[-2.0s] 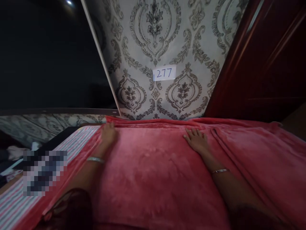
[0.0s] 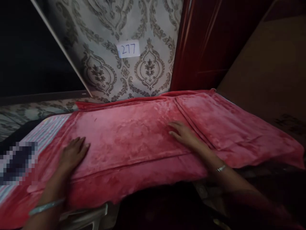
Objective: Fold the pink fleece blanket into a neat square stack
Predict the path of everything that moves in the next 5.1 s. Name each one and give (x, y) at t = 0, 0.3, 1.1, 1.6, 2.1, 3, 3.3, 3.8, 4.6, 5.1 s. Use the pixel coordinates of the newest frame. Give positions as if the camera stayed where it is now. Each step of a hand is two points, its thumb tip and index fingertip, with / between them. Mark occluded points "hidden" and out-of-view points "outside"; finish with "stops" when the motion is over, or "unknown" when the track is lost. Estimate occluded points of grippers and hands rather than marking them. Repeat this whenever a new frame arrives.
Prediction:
pink fleece blanket: (151, 131) (151, 128) (152, 125) (152, 126) (151, 125) (152, 124) (150, 123) (166, 117) (165, 120) (164, 121)
right hand: (169, 132)/(166, 125) (192, 152)/(187, 141) (178, 151)/(174, 147) (183, 152)/(177, 154) (186, 150)/(179, 150) (209, 139)/(204, 134) (199, 132)/(194, 120) (297, 97)/(295, 91) (242, 127)/(243, 122) (247, 129)/(242, 126)

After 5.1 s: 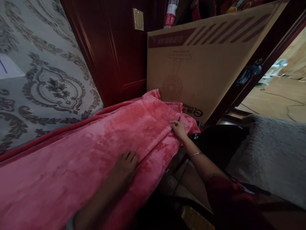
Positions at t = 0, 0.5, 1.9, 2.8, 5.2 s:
pink fleece blanket: (103, 153) (103, 153) (120, 147) (118, 152) (112, 136)
left hand: (130, 166)/(138, 158) (129, 167)/(143, 155) (118, 113)/(116, 117) (113, 116)/(110, 119) (136, 134)/(141, 130)
right hand: (171, 125)/(168, 124) (175, 122)/(173, 117) (141, 140)/(140, 129) (143, 141)/(141, 129) (172, 98)/(172, 101)

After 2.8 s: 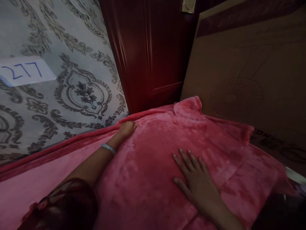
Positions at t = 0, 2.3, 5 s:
pink fleece blanket: (136, 179) (133, 157) (138, 183)
left hand: (137, 124)/(134, 126) (166, 163)/(172, 157) (139, 89)/(138, 87)
right hand: (173, 175)/(172, 155) (236, 114)/(234, 117) (248, 127)/(240, 129)

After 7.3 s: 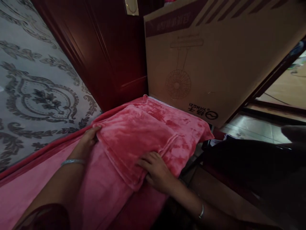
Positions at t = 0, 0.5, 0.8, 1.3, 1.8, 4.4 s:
pink fleece blanket: (108, 160) (106, 164) (104, 164) (106, 164) (102, 173) (102, 182)
left hand: (102, 129)/(101, 127) (104, 131)/(103, 127) (151, 170)/(151, 161) (144, 168)/(148, 172) (133, 131)/(136, 134) (102, 131)/(100, 133)
right hand: (147, 173)/(133, 164) (153, 170)/(144, 166) (177, 137)/(171, 133) (178, 136)/(173, 137) (177, 140)/(172, 140) (125, 197)/(114, 186)

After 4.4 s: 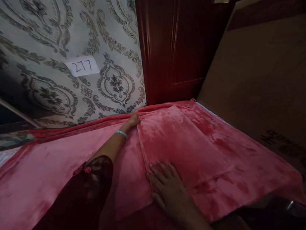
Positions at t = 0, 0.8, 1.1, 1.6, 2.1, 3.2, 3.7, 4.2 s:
pink fleece blanket: (134, 163) (119, 154) (122, 153) (122, 150) (122, 153) (118, 162) (103, 175) (111, 171)
left hand: (143, 119)/(140, 119) (159, 139)/(150, 126) (159, 141)/(151, 127) (157, 128)/(148, 119) (155, 126)/(147, 117) (183, 191)/(181, 163) (121, 219)/(131, 195) outside
right hand: (152, 190)/(145, 173) (159, 124)/(160, 116) (160, 126)/(161, 118) (166, 115)/(167, 111) (168, 112)/(170, 108) (192, 150)/(192, 138) unknown

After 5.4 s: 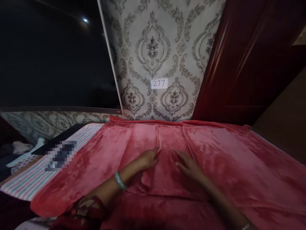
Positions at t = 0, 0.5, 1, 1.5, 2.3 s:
pink fleece blanket: (184, 157) (177, 159) (181, 157) (185, 159) (189, 158)
left hand: (156, 163)/(160, 150) (148, 181)/(161, 162) (177, 181)/(189, 170) (194, 187)/(205, 180) (146, 180)/(139, 159)
right hand: (175, 163)/(172, 151) (152, 134)/(152, 129) (175, 133)/(172, 128) (176, 134)/(175, 125) (183, 149)/(185, 138)

